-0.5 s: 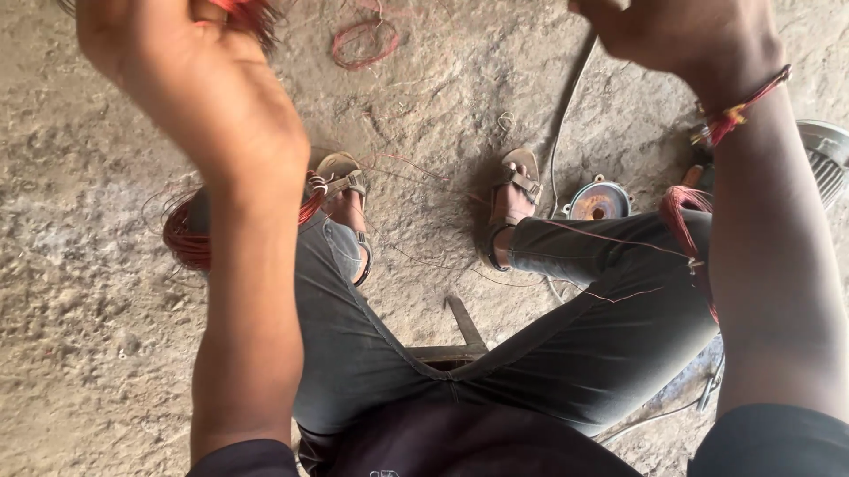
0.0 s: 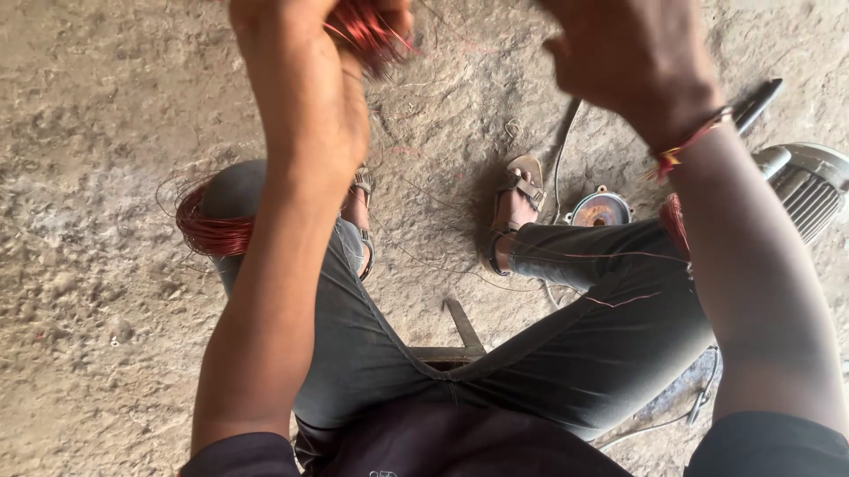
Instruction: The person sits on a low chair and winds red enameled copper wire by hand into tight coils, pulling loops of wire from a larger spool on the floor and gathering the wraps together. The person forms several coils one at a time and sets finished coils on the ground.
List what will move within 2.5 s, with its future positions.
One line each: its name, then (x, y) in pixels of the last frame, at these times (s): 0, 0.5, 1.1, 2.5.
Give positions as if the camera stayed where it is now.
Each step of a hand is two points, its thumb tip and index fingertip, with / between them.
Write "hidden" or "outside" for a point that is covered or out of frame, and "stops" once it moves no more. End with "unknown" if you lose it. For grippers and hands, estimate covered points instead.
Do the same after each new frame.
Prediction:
red copper wire coil: (367, 29) (398, 28) (357, 47) (340, 45)
right hand: (526, 51)/(531, 17) (489, 49)/(512, 53) outside (609, 25)/(603, 27)

